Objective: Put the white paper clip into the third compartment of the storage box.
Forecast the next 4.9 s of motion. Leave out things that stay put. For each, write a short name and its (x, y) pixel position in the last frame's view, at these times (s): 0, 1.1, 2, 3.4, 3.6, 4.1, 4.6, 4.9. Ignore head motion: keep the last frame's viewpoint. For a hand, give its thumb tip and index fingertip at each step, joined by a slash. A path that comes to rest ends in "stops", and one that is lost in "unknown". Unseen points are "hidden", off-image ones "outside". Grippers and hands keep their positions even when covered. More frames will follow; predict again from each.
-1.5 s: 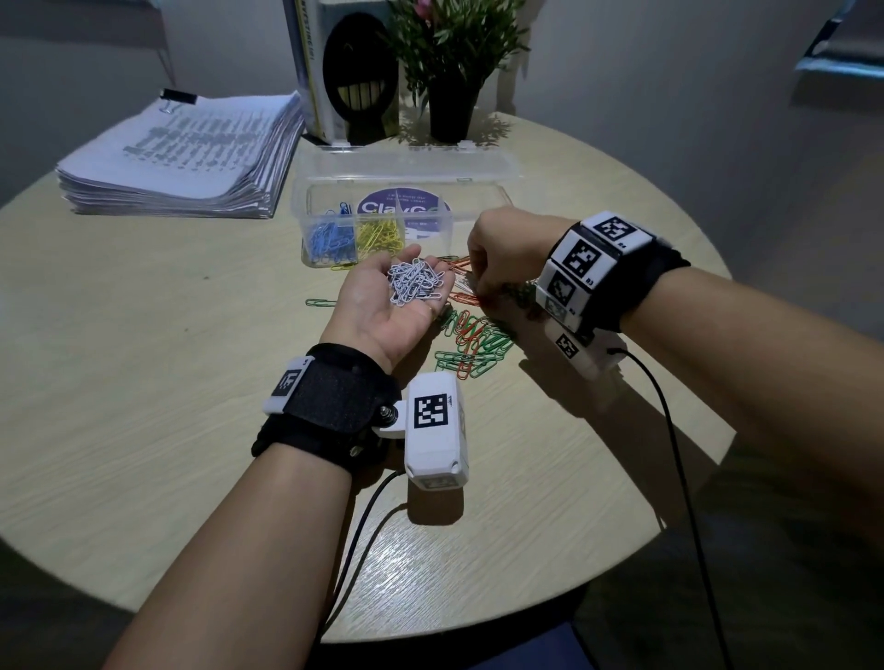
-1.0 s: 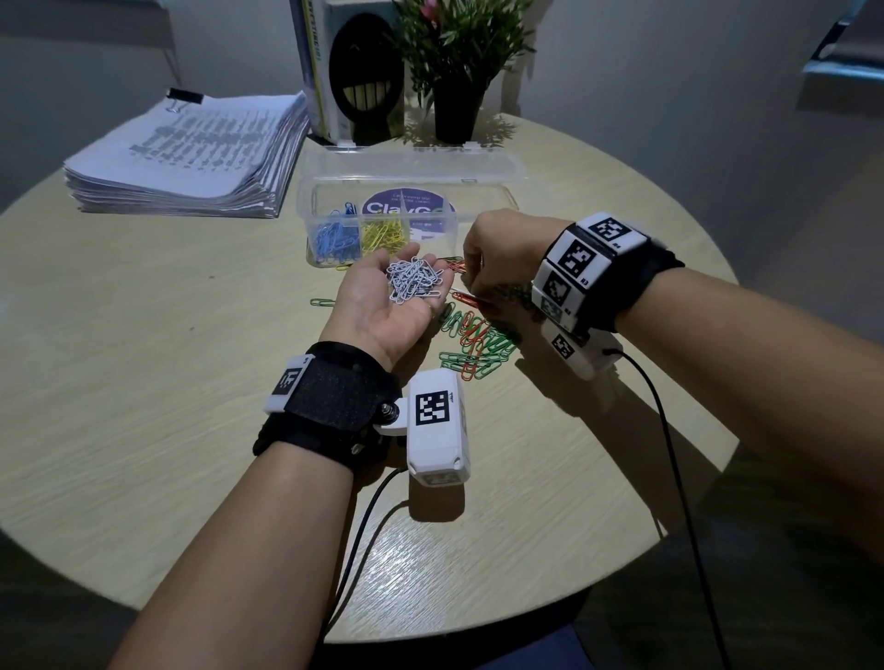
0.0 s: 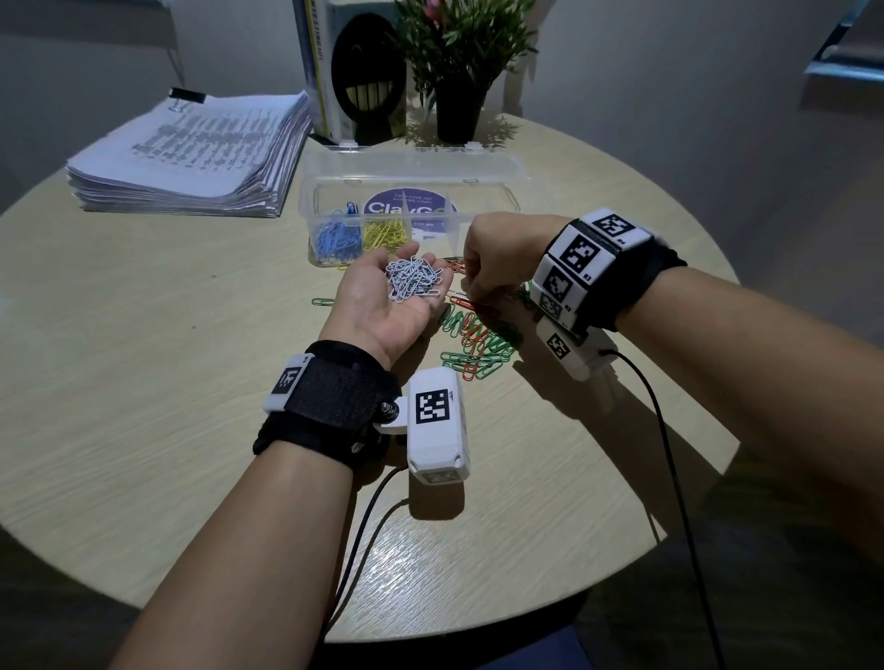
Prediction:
white paper clip: hidden hidden (477, 285) (483, 290) (470, 249) hidden hidden hidden
right hand: (465, 287)/(472, 280) (420, 248)/(408, 238) (496, 291)/(505, 286) (496, 308)/(494, 301) (480, 255)/(473, 249) (474, 241)/(461, 242) (492, 282)/(499, 273) (504, 270)/(489, 273)

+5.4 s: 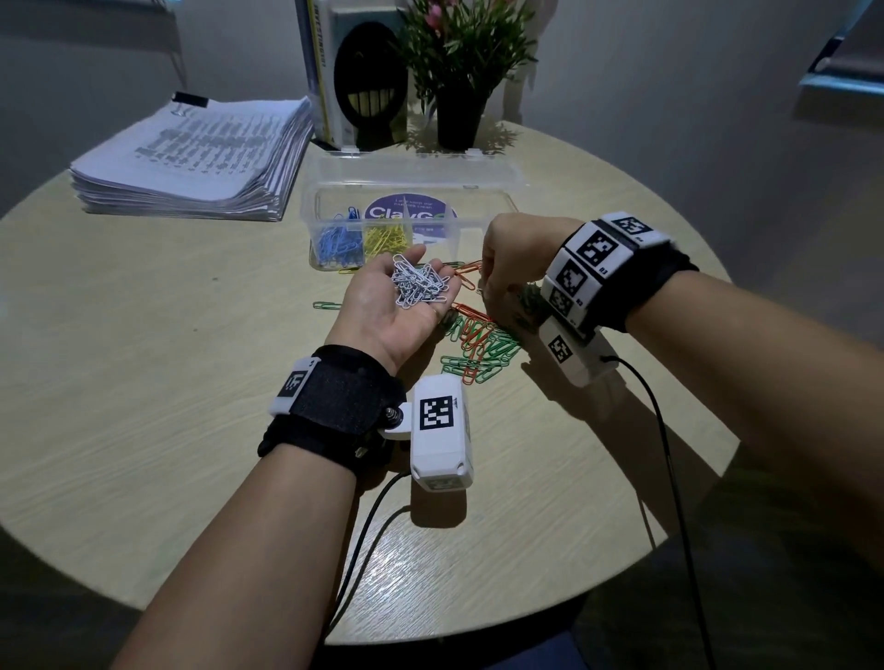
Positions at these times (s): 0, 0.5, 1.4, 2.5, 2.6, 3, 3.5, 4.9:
bunch of white paper clips: (418, 280) (419, 282) (419, 283) (419, 282) (418, 282) (418, 283) (413, 282) (414, 169)
left hand: (404, 262)/(434, 250) (419, 260)/(435, 252) (412, 260)/(433, 248) (410, 258)/(433, 247) (411, 258)/(432, 248) (409, 259)/(432, 249) (407, 257)/(430, 247) (401, 157)/(417, 154)
right hand: (487, 295)/(494, 285) (455, 247)/(454, 247) (505, 294)/(523, 282) (502, 291)/(512, 288) (522, 269)/(522, 269) (522, 277)/(514, 275) (510, 256)/(507, 257) (505, 222)/(499, 224)

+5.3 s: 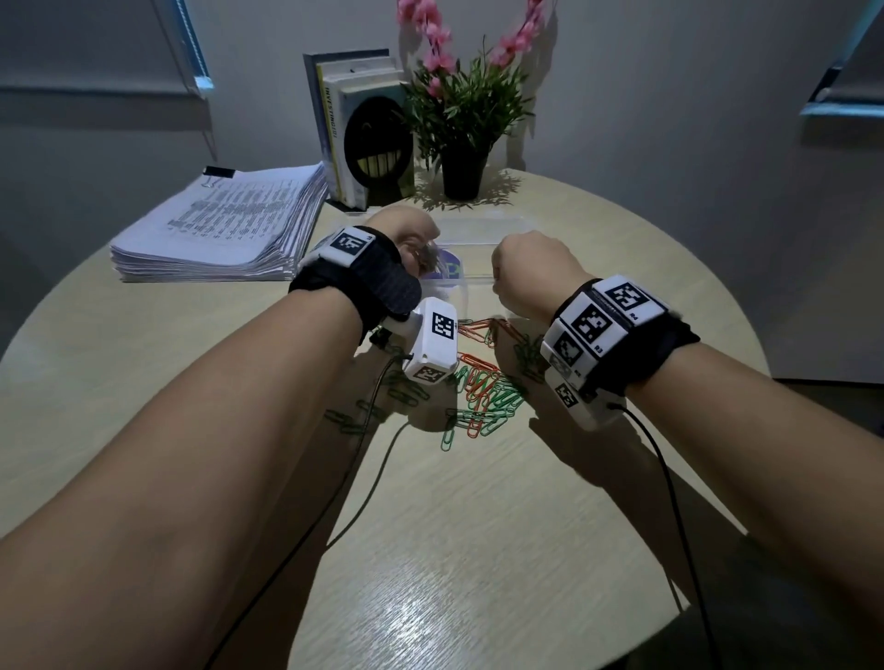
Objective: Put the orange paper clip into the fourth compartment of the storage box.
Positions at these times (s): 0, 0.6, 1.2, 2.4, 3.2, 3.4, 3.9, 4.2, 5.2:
bunch of white paper clips: (425, 258) (438, 299) stops
orange paper clip: hidden hidden hidden hidden hidden hidden (489, 336) (489, 336) (471, 330)
left hand: (432, 239)/(432, 243) (427, 200)/(431, 215) (370, 284)/(378, 289) (381, 314)/(397, 315) (376, 319)/(395, 318) (377, 318)/(396, 318) (377, 319)/(411, 316) stops
right hand: (506, 272)/(500, 276) (513, 278)/(510, 259) (465, 341)/(483, 340) (476, 359)/(477, 354) (490, 326)/(473, 327) (468, 326)/(471, 332) (436, 305)/(435, 316) (522, 310)/(528, 320) (472, 336)/(486, 331)

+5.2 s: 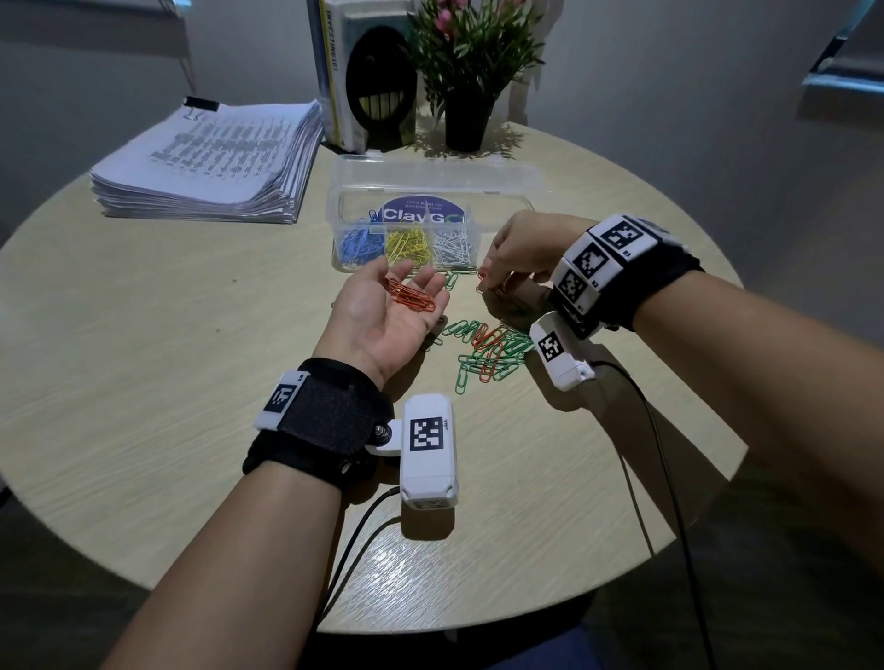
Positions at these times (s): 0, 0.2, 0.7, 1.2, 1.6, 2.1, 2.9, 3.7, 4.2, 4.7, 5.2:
orange paper clip: (482, 279) (479, 271) (421, 276) hidden hidden hidden hidden hidden hidden hidden hidden
left hand: (388, 259)/(420, 261) (389, 260)/(420, 261) (406, 267)/(426, 259) (396, 266)/(423, 267) (392, 262)/(422, 264) (390, 262)/(420, 263) (387, 261)/(419, 262) (389, 257)/(419, 259) (411, 272)/(429, 266) stops
right hand: (483, 286)/(496, 281) (474, 260)/(481, 261) (422, 261)/(424, 265) (490, 336)/(466, 327) (490, 330)/(484, 323) (490, 336)/(484, 326) (482, 324)/(476, 316) (472, 291)/(473, 292) (462, 286)/(457, 288) (488, 362)/(488, 360) (469, 335)/(477, 338)

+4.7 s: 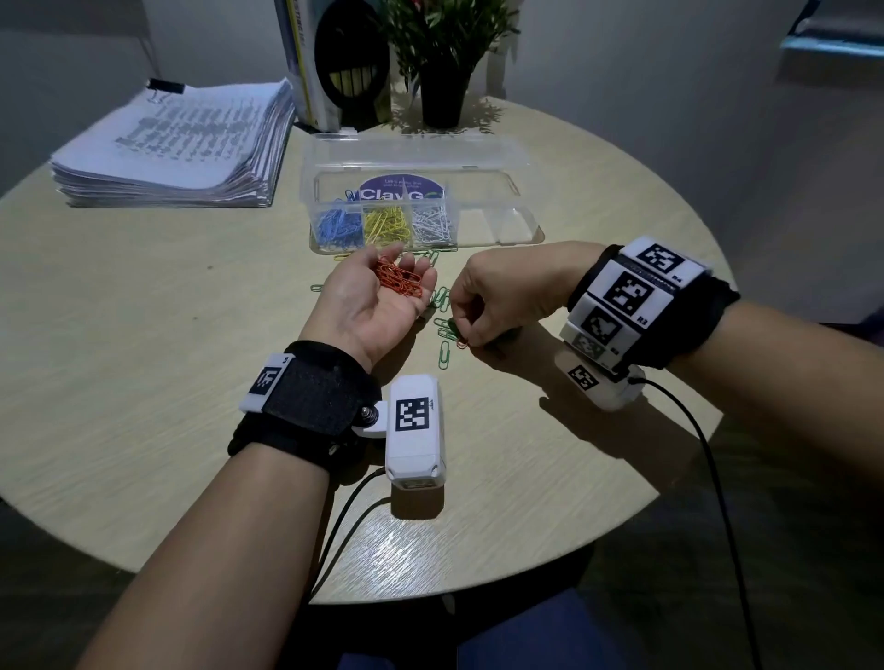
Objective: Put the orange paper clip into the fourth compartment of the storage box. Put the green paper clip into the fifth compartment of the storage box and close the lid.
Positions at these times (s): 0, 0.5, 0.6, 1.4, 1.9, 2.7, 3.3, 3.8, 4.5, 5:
bunch of orange paper clips: (398, 279) (399, 279) (395, 277) (408, 280) (405, 279) (410, 280) (430, 178) (480, 220) stops
bunch of green paper clips: (477, 332) (477, 332) (477, 332) (477, 332) (477, 332) (477, 332) (477, 332) (477, 332) (477, 332) (438, 300)
left hand: (385, 250)/(405, 244) (383, 248)/(405, 244) (379, 246)/(400, 244) (385, 246)/(416, 247) (380, 244)/(411, 245) (410, 248)/(425, 247) (425, 156)/(436, 138) (476, 159)/(469, 182) (364, 251)/(362, 255) (374, 300)/(366, 299)
right hand: (470, 337)/(470, 335) (450, 311)/(459, 314) (450, 292)/(457, 301) (534, 294)/(548, 287) (540, 266)/(528, 270) (499, 178)/(470, 190) (529, 210)/(516, 213) (531, 210)/(514, 214) (556, 283)/(546, 285) (475, 276)/(444, 280)

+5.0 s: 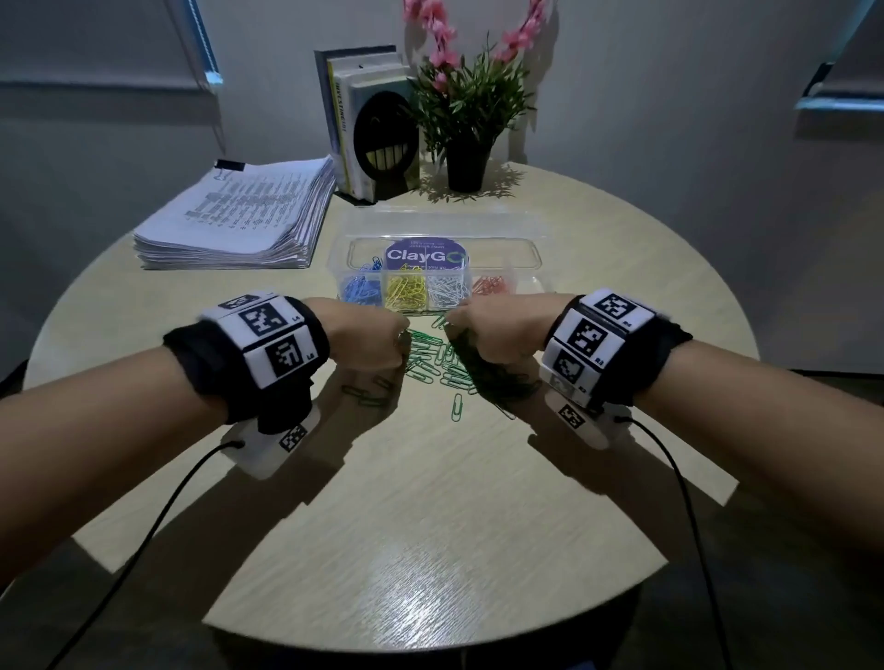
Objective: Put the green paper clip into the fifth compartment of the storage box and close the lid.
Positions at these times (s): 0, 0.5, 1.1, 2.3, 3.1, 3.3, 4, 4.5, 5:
bunch of green paper clips: (445, 362) (443, 372) (440, 369) (440, 369) (450, 370) (452, 366) (457, 355) (458, 336) (430, 337)
left hand: (394, 354)/(387, 352) (408, 363)/(406, 347) (379, 357)/(393, 345) (386, 243)/(390, 249) (395, 396)/(405, 343) (439, 395)/(431, 328) (450, 366)/(448, 344) (432, 336)/(452, 327) (410, 294)/(441, 305)
right hand: (487, 332)/(460, 335) (490, 334)/(453, 347) (473, 329)/(435, 341) (501, 342)/(495, 348) (492, 410)/(480, 341) (467, 399)/(456, 331) (470, 363)/(469, 349) (448, 326)/(454, 320) (446, 299)/(434, 291)

